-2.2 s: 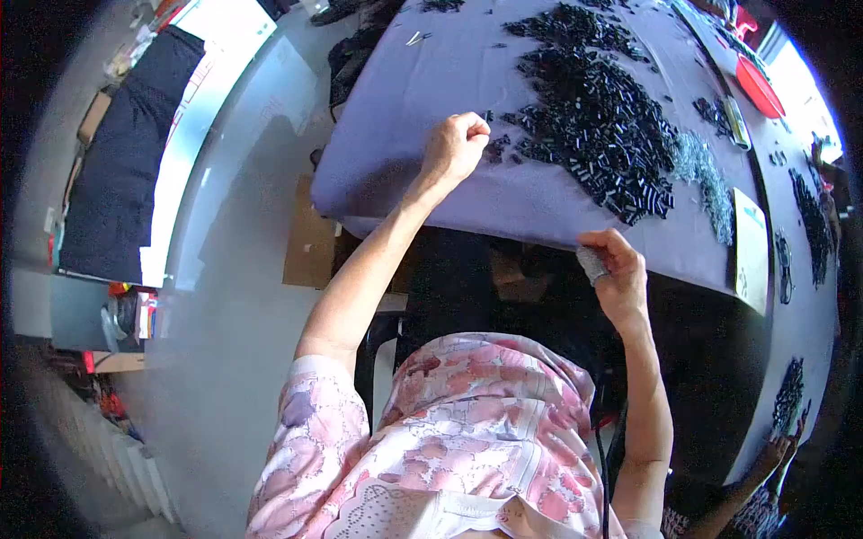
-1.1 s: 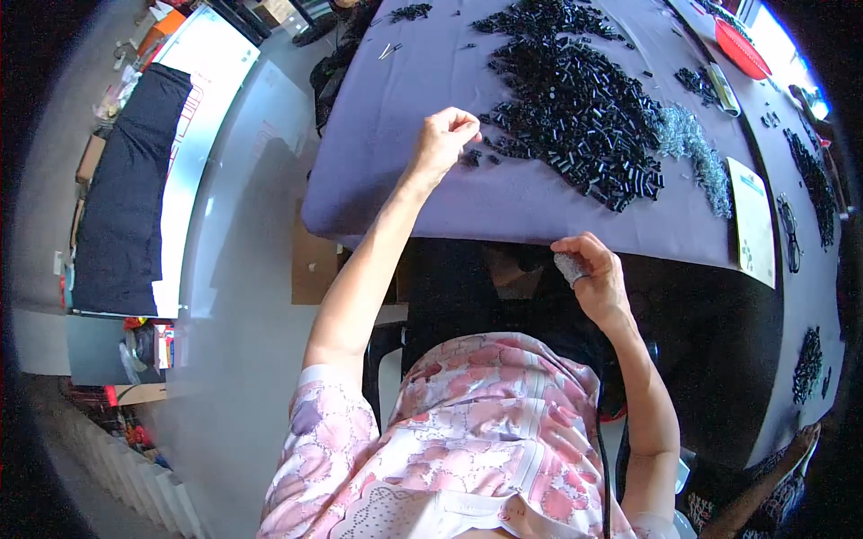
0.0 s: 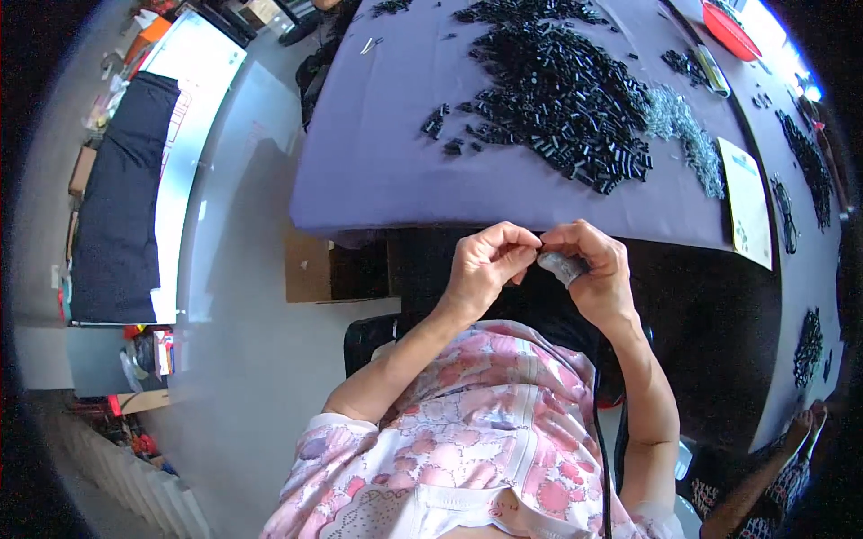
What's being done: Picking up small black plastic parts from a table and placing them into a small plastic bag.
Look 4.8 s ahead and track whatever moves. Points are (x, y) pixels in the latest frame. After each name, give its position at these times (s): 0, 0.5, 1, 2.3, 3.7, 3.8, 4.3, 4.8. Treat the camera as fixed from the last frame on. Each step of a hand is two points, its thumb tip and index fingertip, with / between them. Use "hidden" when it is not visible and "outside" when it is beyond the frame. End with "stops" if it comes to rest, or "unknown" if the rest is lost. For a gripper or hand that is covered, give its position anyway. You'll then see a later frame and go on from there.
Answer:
small black plastic part: (539, 249) (520, 247) (458, 210) (492, 237) (500, 237) stops
left hand: (533, 248)/(536, 247) (516, 246)/(524, 246) (448, 210)/(459, 200) (476, 232)/(485, 227) (492, 240)/(496, 231) (490, 242)/(495, 231) (492, 246)/(497, 233) (487, 237)/(497, 226)
right hand: (554, 262)/(551, 243) (527, 253)/(530, 245) (503, 151)/(493, 137) (517, 242)/(498, 229) (525, 249)/(512, 233) (520, 245)/(509, 232) (531, 253)/(513, 232) (528, 252)/(513, 231)

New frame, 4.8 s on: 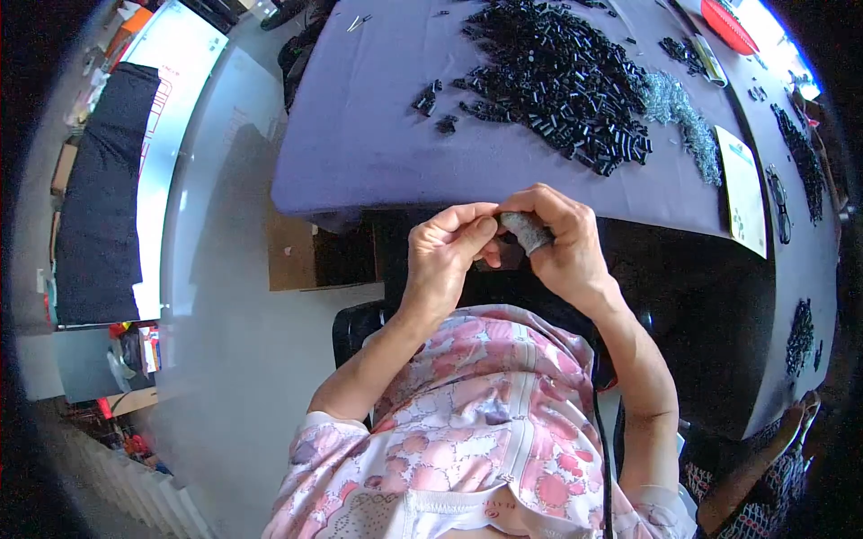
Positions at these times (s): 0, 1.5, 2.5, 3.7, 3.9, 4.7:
small black plastic part: (498, 218) (473, 220) (490, 231) (464, 223) (469, 228) hidden
left hand: (485, 218)/(495, 207) (465, 216)/(461, 188) (477, 226)/(479, 201) (454, 214)/(464, 206) (457, 215)/(465, 212) (321, 251)/(317, 250)
right hand: (528, 234)/(514, 211) (492, 251)/(490, 216) (480, 263)/(478, 216) (578, 187)/(567, 170) (656, 163)/(651, 147) (682, 138)/(684, 135)

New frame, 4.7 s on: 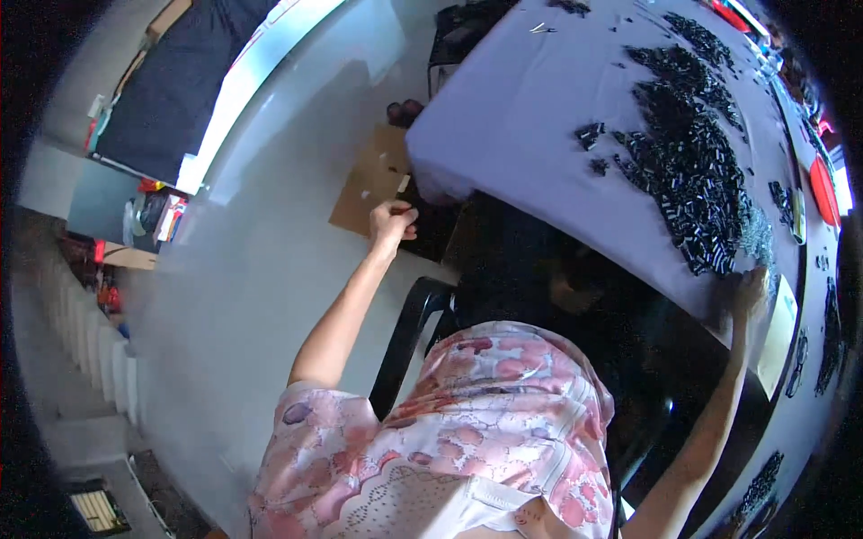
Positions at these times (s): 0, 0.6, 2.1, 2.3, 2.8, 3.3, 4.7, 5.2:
small black plastic part: hidden hidden hidden hidden (613, 134) (618, 138) (638, 253) (638, 259)
left hand: (414, 210)/(409, 208) (511, 178)/(511, 174) (609, 114)/(610, 110) (613, 121)/(618, 119) (610, 138)/(614, 133) (618, 144)/(619, 135) (631, 252)/(640, 247) (629, 262)/(638, 254)
right hand: (752, 271)/(754, 269) (723, 279)/(731, 256) (699, 280)/(705, 265) (698, 282)/(704, 264) (698, 285)/(704, 264) (694, 282)/(701, 264) (647, 280)/(653, 254) (655, 281)/(656, 262)

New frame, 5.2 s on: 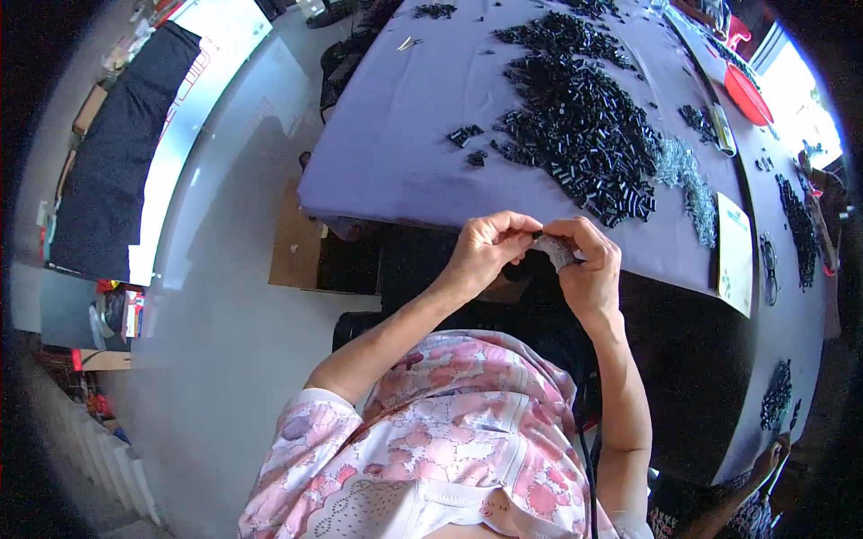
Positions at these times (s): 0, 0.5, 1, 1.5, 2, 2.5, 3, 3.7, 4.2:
small black plastic part: (537, 234) (508, 203) (482, 204) (491, 211) (552, 234) (551, 238) (547, 241) (545, 234) (549, 256)
small black plastic part: hidden hidden hidden (534, 163) (566, 227) (568, 232) (555, 238) hidden hidden
left hand: (530, 240)/(537, 230) (500, 205)/(509, 199) (473, 210)/(482, 200) (484, 216)/(493, 204) (544, 237)/(553, 225) (544, 238)/(551, 230) (541, 239)/(548, 234) (540, 225)/(543, 222) (544, 244)/(539, 219)
right hand: (561, 250)/(553, 231) (534, 226)/(520, 199) (499, 143)/(500, 145) (536, 176)/(538, 165) (574, 233)/(572, 220) (577, 241)/(576, 225) (567, 259)/(565, 233) (551, 254)/(557, 242) (537, 266)/(538, 233)

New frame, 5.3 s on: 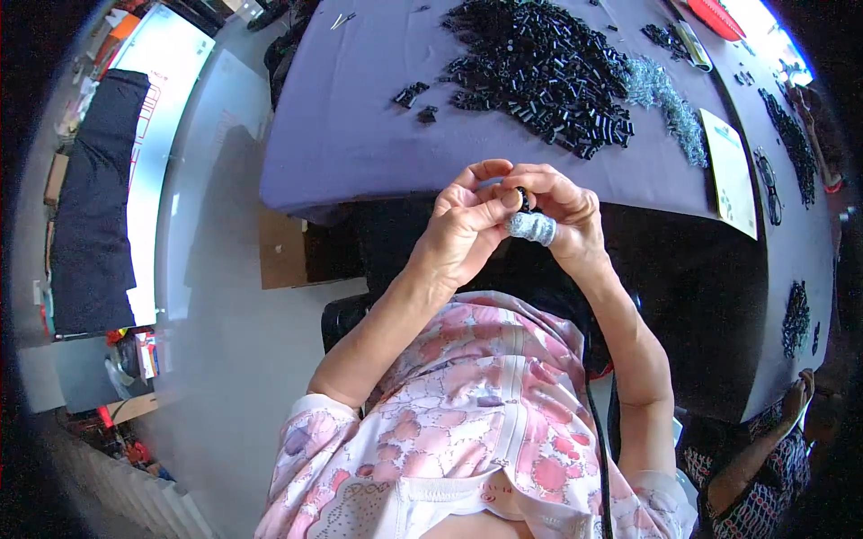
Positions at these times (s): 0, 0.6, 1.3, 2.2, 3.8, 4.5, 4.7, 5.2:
small black plastic part: (523, 199) (497, 186) hidden (344, 125) stops
small black plastic part: hidden hidden hidden hidden hidden (480, 128) (479, 166) (483, 185)
left hand: (506, 199)/(507, 165) (473, 178)/(478, 172) (398, 147)/(396, 144) (356, 127)/(352, 117) (441, 84)/(436, 68) (468, 134)/(477, 125) (471, 172)/(475, 157) (476, 188)/(480, 174)
right hand: (511, 220)/(510, 191) (640, 154)/(633, 139) (673, 134)/(670, 127) (660, 140)/(659, 132) (648, 148)/(651, 141) (565, 152)/(560, 132) (506, 176)/(499, 155) (522, 200)/(498, 179)

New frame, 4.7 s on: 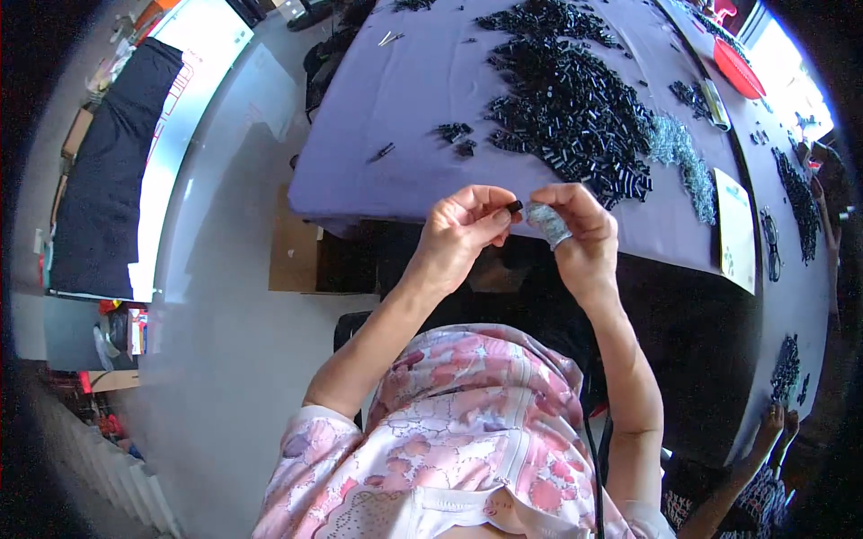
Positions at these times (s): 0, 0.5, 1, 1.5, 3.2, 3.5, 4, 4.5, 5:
small black plastic part: (514, 206) (513, 224) (508, 214) (504, 214) (522, 230) stops
left hand: (506, 211)/(511, 197) (507, 226)/(512, 213) (496, 218)/(505, 205) (495, 214)/(502, 202) (509, 226)/(520, 220) (509, 227)/(521, 219) (507, 227)/(517, 214) stops
right hand: (537, 219)/(534, 198) (546, 242)/(529, 221) (525, 241)/(513, 209) (528, 237)/(515, 211) (554, 246)/(543, 227) (549, 249)/(539, 229) (541, 250)/(534, 237) (543, 257)/(531, 236) (542, 260)/(532, 238)

